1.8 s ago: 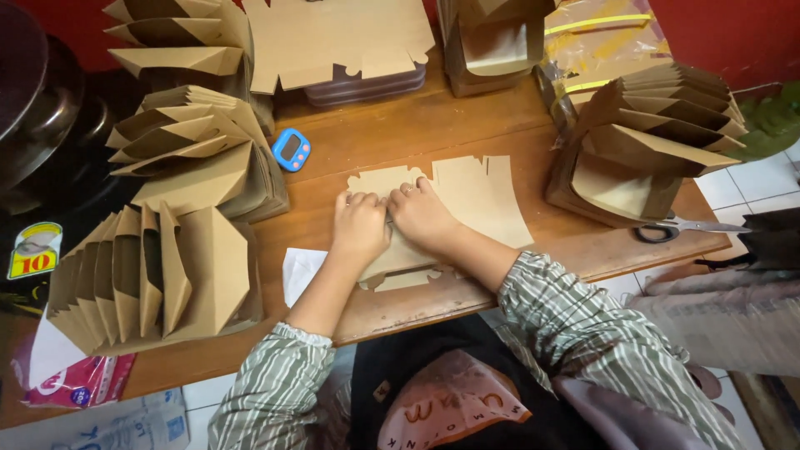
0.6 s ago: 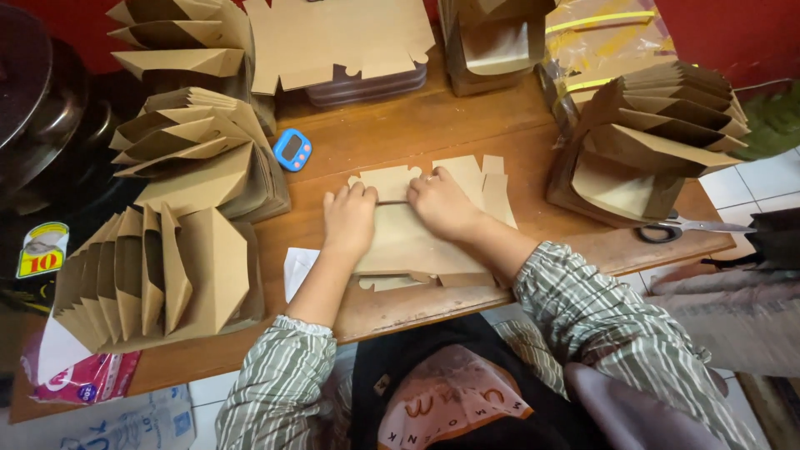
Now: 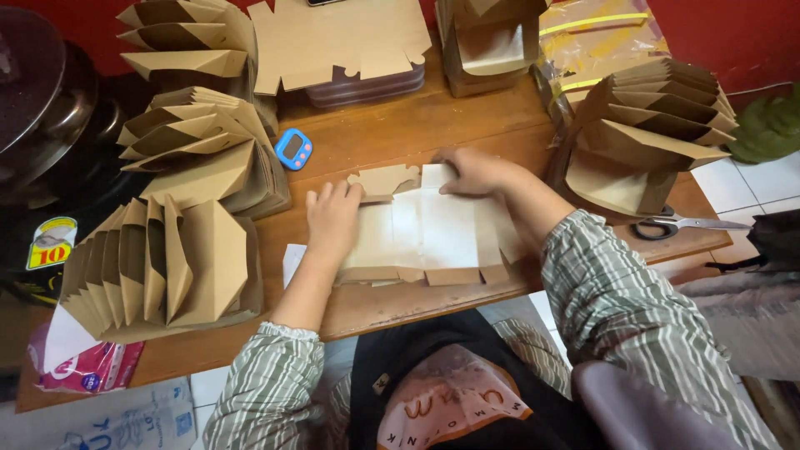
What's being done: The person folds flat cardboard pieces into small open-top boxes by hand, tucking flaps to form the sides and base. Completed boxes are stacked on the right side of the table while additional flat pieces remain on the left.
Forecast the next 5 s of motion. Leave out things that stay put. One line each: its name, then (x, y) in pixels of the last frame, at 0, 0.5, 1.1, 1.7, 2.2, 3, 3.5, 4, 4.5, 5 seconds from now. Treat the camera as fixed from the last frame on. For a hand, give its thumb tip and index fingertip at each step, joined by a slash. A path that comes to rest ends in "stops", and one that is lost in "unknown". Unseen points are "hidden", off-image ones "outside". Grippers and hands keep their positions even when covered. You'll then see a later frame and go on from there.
left hand: (354, 200)/(358, 202) (434, 226)/(428, 188) (432, 194)/(431, 190) (427, 188)/(431, 188) (420, 195)/(431, 186) (430, 225)/(426, 193) (439, 255)/(428, 200) (436, 286)/(435, 214) (439, 273)/(433, 218) (399, 237)/(393, 204)
right hand: (441, 191)/(435, 163) (440, 194)/(446, 191) (447, 197)/(448, 196) (474, 195)/(465, 185) (478, 209)/(473, 205) (431, 231)/(433, 191) (427, 267)/(425, 201) (452, 296)/(436, 212) (446, 292)/(434, 213) (438, 269)/(433, 214)

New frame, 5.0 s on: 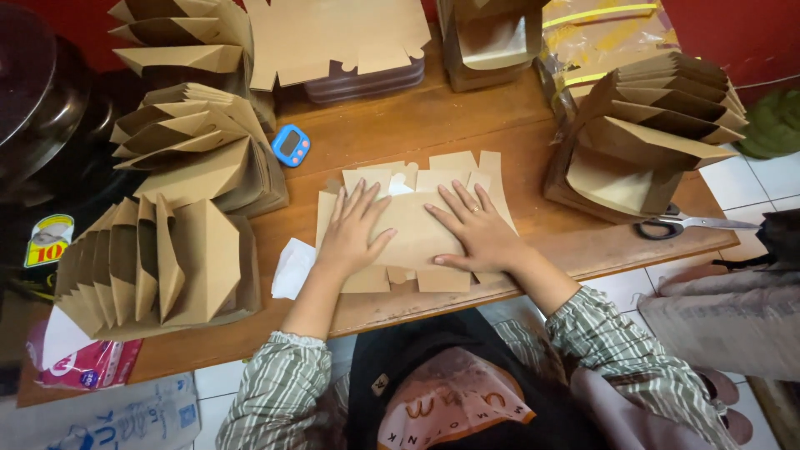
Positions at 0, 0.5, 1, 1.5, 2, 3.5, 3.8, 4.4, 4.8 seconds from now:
brown cardboard box blank: (409, 234) (409, 232) (408, 233) (401, 231) (377, 235) (403, 254) (415, 260) (414, 258) (409, 248)
left hand: (395, 233)/(389, 200) (380, 224)/(367, 206) (373, 215)/(351, 189) (346, 218)/(323, 187) (322, 237)/(343, 216) (411, 251)/(394, 240) (418, 268)/(416, 259) (398, 252)/(407, 252) (410, 242)/(408, 226)
right hand: (435, 266)/(430, 210) (435, 263)/(430, 211) (434, 261)/(431, 212) (437, 252)/(433, 211) (372, 249)/(371, 230) (458, 254)/(446, 247) (449, 256)/(445, 258) (435, 264)/(433, 258) (431, 249)/(417, 238)

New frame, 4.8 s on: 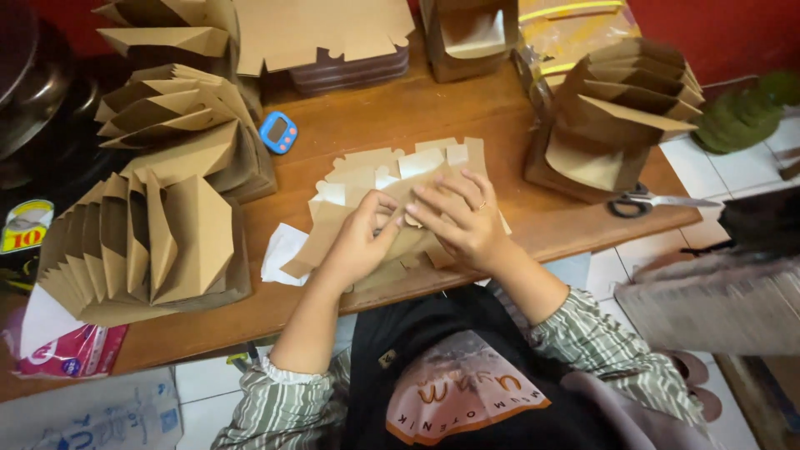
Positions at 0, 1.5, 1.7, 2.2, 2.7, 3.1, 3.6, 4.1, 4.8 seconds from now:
brown cardboard box blank: (402, 222) (402, 190) (383, 160) (382, 165) (394, 154) (401, 154) (387, 140) (392, 150) (394, 154)
left hand: (403, 219)/(400, 203) (409, 197)/(401, 186) (379, 193)/(376, 177) (368, 200)/(360, 176) (398, 181)/(371, 135) (399, 180)/(402, 162) (402, 196)/(400, 182) (412, 204)/(407, 192) (415, 212)/(408, 197)
right hand: (425, 221)/(411, 210) (398, 226)/(410, 216) (392, 236)/(393, 221) (399, 228)/(396, 207) (419, 217)/(403, 203) (423, 226)/(409, 210) (419, 191)/(428, 190) (421, 196)/(432, 197) (429, 198)/(434, 194)

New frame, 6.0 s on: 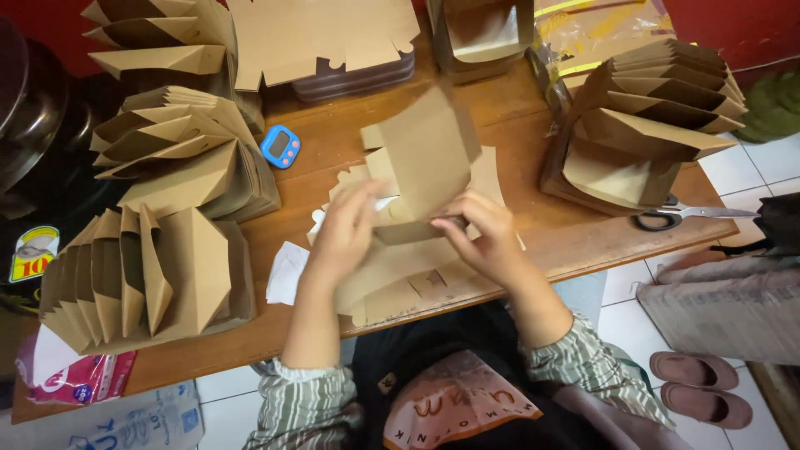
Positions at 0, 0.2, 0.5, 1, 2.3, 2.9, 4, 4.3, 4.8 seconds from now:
brown cardboard box blank: (422, 172) (422, 169) (420, 169) (414, 188) (363, 196) (373, 196) (348, 208) (364, 216) (380, 220)
left hand: (370, 204)/(387, 186) (426, 238)/(423, 226) (424, 243)/(411, 240) (405, 245)/(406, 235) (387, 230)/(380, 224) (379, 219)/(388, 222) (383, 228)/(386, 218) (399, 232)/(399, 213) (423, 243)/(417, 235)
right hand: (434, 220)/(435, 220) (428, 222)/(417, 216) (435, 209)/(435, 195) (429, 223)/(424, 210) (419, 226)/(402, 222) (424, 222)/(419, 223) (403, 239)/(407, 234) (413, 267)/(416, 258) (431, 240)/(447, 244)

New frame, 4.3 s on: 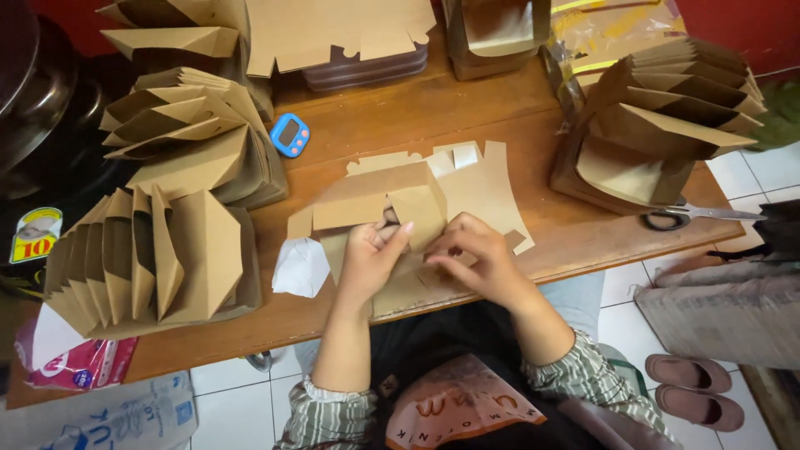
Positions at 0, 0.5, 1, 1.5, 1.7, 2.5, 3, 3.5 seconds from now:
brown cardboard box blank: (375, 207) (391, 213) (389, 217) (393, 212) (386, 207) (403, 201) (416, 191) (430, 211)
left hand: (410, 225)/(410, 207) (433, 237)/(427, 229) (430, 233)/(420, 226) (431, 234)/(427, 225) (432, 233)/(425, 216) (445, 241)/(433, 214) (455, 226)/(451, 248) (416, 215)/(426, 205)
right hand: (425, 260)/(428, 250) (443, 233)/(458, 238) (448, 236)/(459, 235) (440, 239)/(449, 242) (465, 224)/(469, 219) (438, 220)/(443, 199) (437, 226)/(449, 176) (461, 210)/(451, 206)

